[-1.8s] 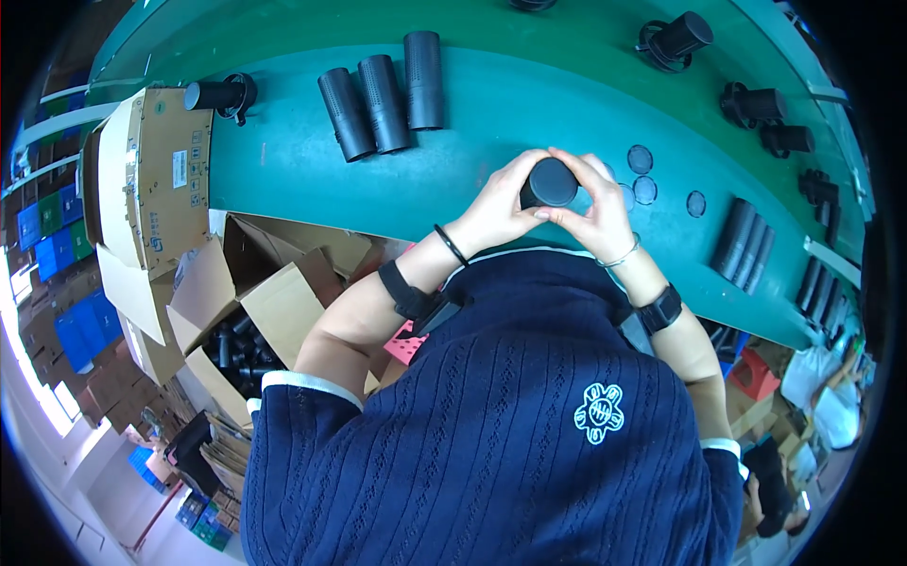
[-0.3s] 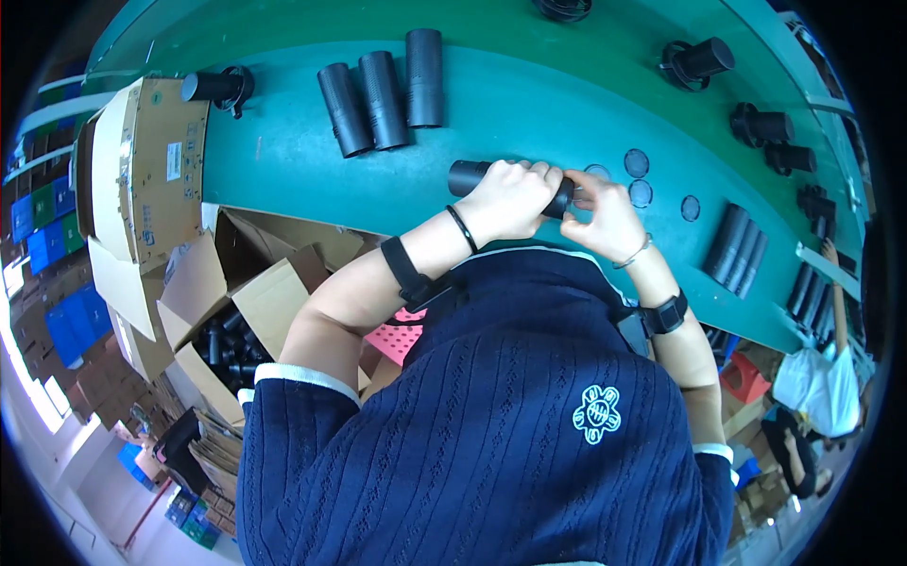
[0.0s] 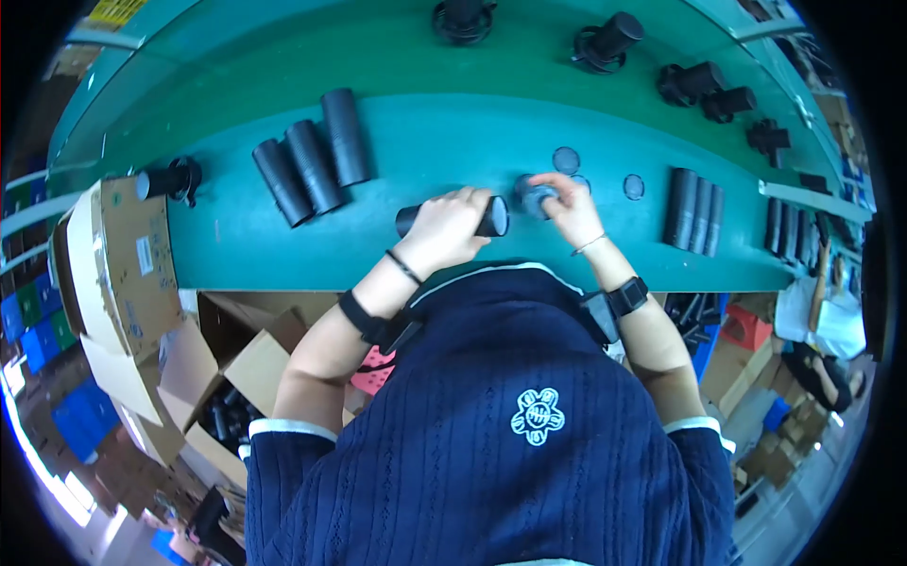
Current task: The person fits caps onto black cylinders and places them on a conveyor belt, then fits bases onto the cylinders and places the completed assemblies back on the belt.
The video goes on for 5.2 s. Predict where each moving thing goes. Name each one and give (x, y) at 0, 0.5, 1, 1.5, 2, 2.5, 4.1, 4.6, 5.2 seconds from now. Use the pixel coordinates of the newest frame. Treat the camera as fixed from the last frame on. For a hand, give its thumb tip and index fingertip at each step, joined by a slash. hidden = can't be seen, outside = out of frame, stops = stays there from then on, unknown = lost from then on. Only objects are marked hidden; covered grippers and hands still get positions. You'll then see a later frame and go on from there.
black cylinder: (451, 218) (466, 196) (484, 213) (479, 218) (477, 213) (467, 217) (375, 104) stops
black cylinder: (680, 208) (680, 208) (680, 208) (680, 208) (680, 208) (680, 208) (680, 208) (619, 176) (460, 216)
round black cap: (565, 160) (569, 157) (516, 167) (528, 179) (500, 204) (499, 207) hidden hidden hidden
left hand: (482, 239)/(486, 197) (486, 214)/(469, 163) (507, 233)/(510, 175) (505, 236)/(504, 176) (512, 236)/(503, 173) (517, 225)/(505, 180) (412, 146)/(404, 122) (498, 174)/(488, 135) (483, 211)/(463, 171)
right hand: (551, 204)/(537, 187) (578, 153)/(583, 148) (538, 165)/(530, 153) (548, 181)/(519, 153) (517, 225)/(505, 177) (517, 229)/(504, 185) (532, 121)/(539, 98) (609, 195)/(642, 159) (490, 184)/(471, 167)

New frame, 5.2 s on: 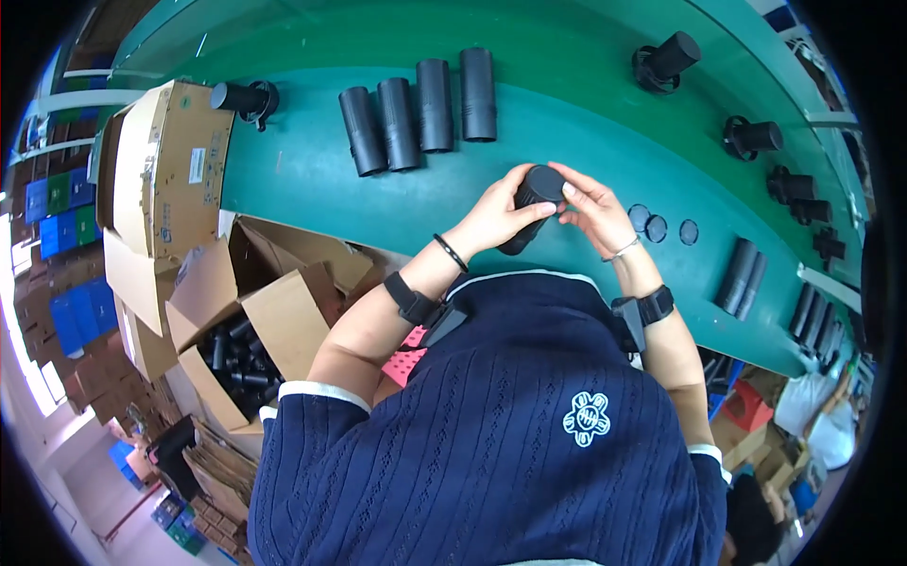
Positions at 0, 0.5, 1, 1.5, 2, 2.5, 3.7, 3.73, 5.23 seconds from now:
black cylinder: (530, 209) (527, 209) (542, 179) (498, 119) (525, 110) stops
black cylinder: (735, 275) (735, 275) (735, 275) (740, 271) (586, 184) (525, 203) (519, 208) (519, 207) hidden
black cylinder: (751, 286) (751, 286) (751, 286) (751, 286) (751, 286) (751, 286) (751, 286) (751, 286) (759, 192)
left hand: (553, 210)/(542, 168) (532, 182)/(538, 169) (562, 163)/(537, 123) (523, 79)/(503, 49) (593, 220)/(586, 164) (551, 242)/(553, 185) (553, 256)/(554, 205) (553, 256)/(556, 203) (731, 337)/(745, 311)
right hand: (566, 186)/(551, 167) (545, 182)/(536, 160) (597, 202)/(587, 189) (728, 279)/(745, 278) (603, 212)/(607, 174) (575, 200)/(563, 188) (563, 227)/(559, 216) (564, 226)/(559, 215) (741, 216)/(763, 199)

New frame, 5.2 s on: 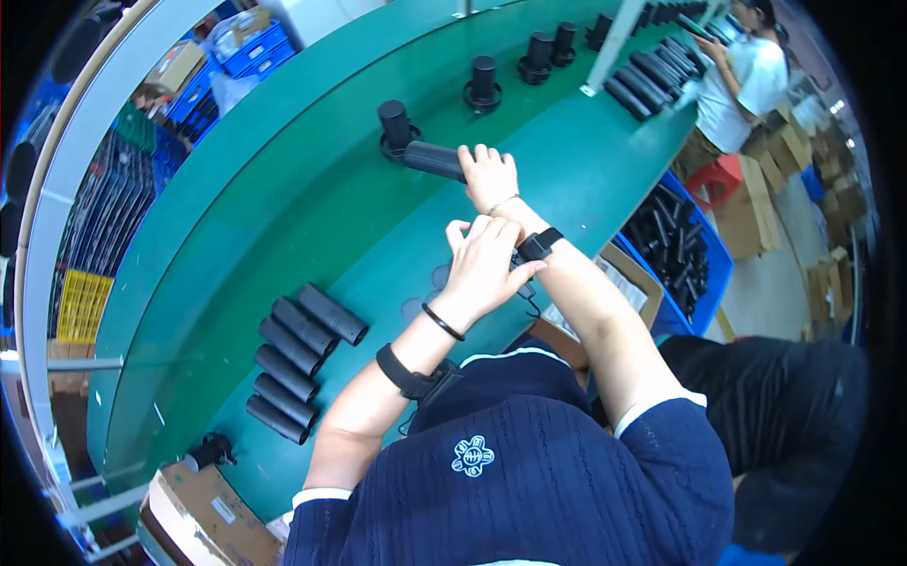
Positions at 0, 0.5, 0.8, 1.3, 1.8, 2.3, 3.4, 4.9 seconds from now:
black cylinder: (444, 161) (521, 166) (541, 164) (567, 169) (563, 175) (566, 178) (595, 204) (551, 209)
left hand: (537, 265)/(520, 240) (595, 270)/(582, 257) (618, 262)/(618, 243) (640, 263)/(647, 247) (636, 267)/(633, 251) (627, 281)/(631, 260) (652, 288)/(646, 271) (646, 302)/(654, 291)
right hand: (475, 178)/(464, 148) (546, 179)/(546, 160) (563, 175)/(564, 157) (584, 177)/(586, 162) (579, 179)/(582, 163) (584, 187)/(586, 173) (606, 216)/(611, 206) (567, 231)/(567, 228)

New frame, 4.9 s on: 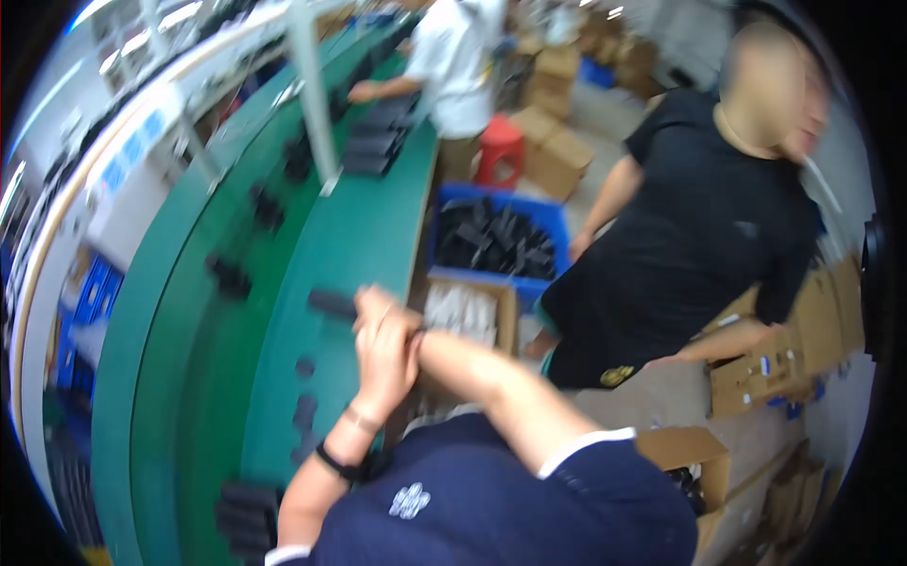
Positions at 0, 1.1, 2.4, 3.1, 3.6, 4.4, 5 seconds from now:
black cylinder: (343, 306) (420, 209) (386, 254) (213, 450) (272, 476) (268, 449) (347, 400)
left hand: (418, 336)/(415, 324) (486, 341)/(505, 311) (465, 326)/(439, 324) (336, 396)/(295, 366) (344, 449)/(312, 429) (353, 407)/(332, 384) (341, 395)/(337, 375)
right hand: (364, 314)/(365, 310) (421, 241)/(421, 206) (371, 287)/(361, 264) (343, 361)/(324, 350) (324, 429)/(311, 422) (349, 388)/(334, 377) (346, 387)/(333, 374)

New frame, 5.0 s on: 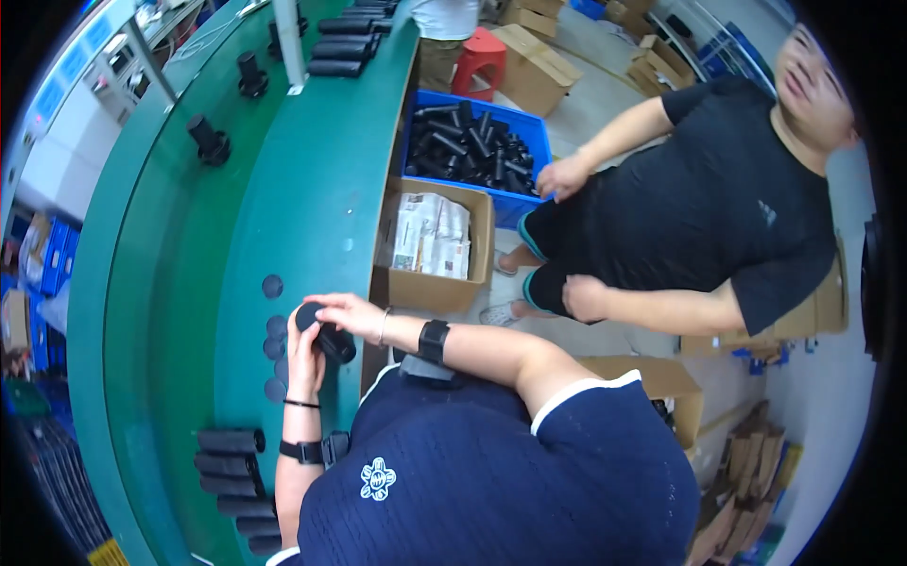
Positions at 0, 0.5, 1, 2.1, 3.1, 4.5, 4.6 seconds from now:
black cylinder: (326, 333) (323, 339) (318, 338) (195, 227) (175, 292) stops
left hand: (314, 325)/(308, 303) (338, 338)/(305, 314) (317, 336)/(288, 307) (266, 410)/(266, 408) (475, 178)/(473, 167) (531, 193)/(528, 168) (532, 201)/(529, 175)
right hand: (318, 315)/(303, 301) (326, 334)/(310, 316) (353, 363)/(329, 327) (221, 242)/(210, 213) (440, 150)/(441, 150) (462, 194)/(464, 189) (454, 200)/(455, 195)

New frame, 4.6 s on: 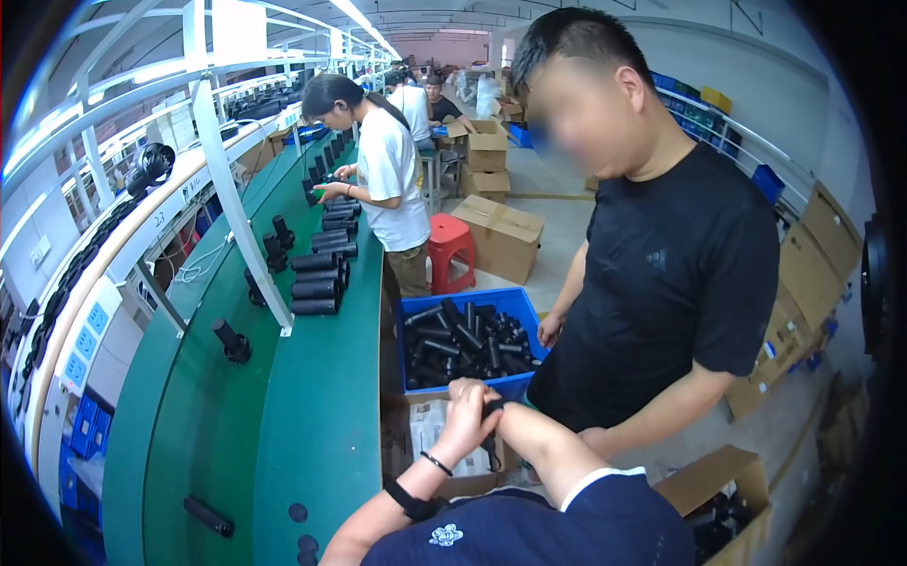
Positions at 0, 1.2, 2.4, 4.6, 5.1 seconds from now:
black cylinder: outside outside (607, 376) (195, 476) (195, 476)
left hand: (488, 412)/(476, 392) outside outside outside unknown
right hand: (438, 415)/(439, 408) outside (562, 375)/(565, 341) outside outside

